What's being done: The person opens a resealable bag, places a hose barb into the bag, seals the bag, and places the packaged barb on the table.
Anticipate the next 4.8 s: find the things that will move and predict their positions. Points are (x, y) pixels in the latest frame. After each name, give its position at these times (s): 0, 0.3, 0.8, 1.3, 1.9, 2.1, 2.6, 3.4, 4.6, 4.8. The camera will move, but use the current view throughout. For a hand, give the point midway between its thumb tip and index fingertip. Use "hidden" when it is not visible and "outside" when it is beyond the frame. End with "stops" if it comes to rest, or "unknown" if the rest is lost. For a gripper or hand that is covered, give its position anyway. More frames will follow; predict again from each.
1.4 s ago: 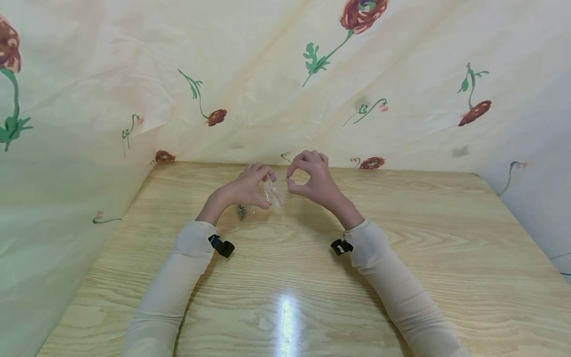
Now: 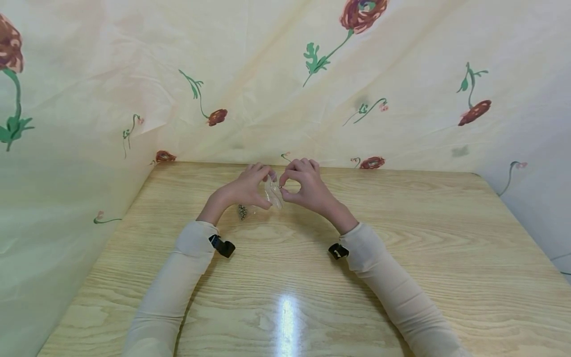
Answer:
clear resealable bag of small metal parts: (262, 198) (262, 198) (262, 198) (264, 198) (267, 190) (268, 188) (269, 185) (277, 186) (294, 181) (294, 181)
left hand: (281, 193) (281, 193) (282, 193) (282, 193) (284, 185) (283, 182) (281, 179) (289, 176) (295, 168) (295, 167)
right hand: (291, 189) (290, 189) (289, 189) (289, 189) (292, 187) (294, 186) (296, 188) (306, 181) (318, 164) (319, 164)

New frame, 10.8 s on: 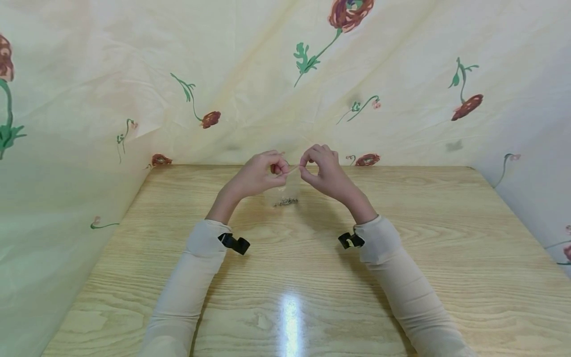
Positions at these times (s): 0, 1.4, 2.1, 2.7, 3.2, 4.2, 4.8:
left hand: (294, 176) (288, 181) (284, 180) (282, 180) (280, 180) (276, 178) (274, 178)

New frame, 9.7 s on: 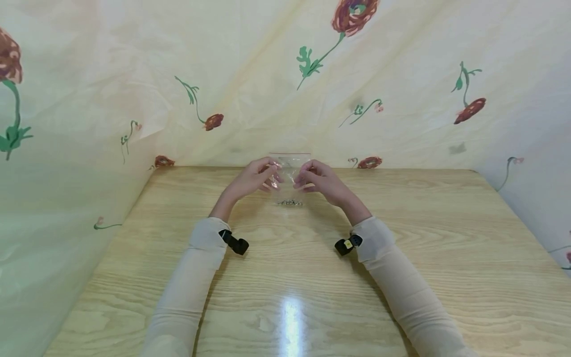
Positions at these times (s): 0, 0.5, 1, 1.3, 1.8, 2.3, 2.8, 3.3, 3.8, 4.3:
clear resealable bag of small metal parts: (290, 180) (295, 185) (298, 198) (300, 210) stops
left hand: (288, 169) (293, 172) (296, 183) (299, 194) (298, 201) (294, 199) stops
right hand: (310, 173) (316, 176) (319, 189) (322, 201) (321, 208) (320, 204) (320, 203) (320, 202) (323, 204) (325, 204)

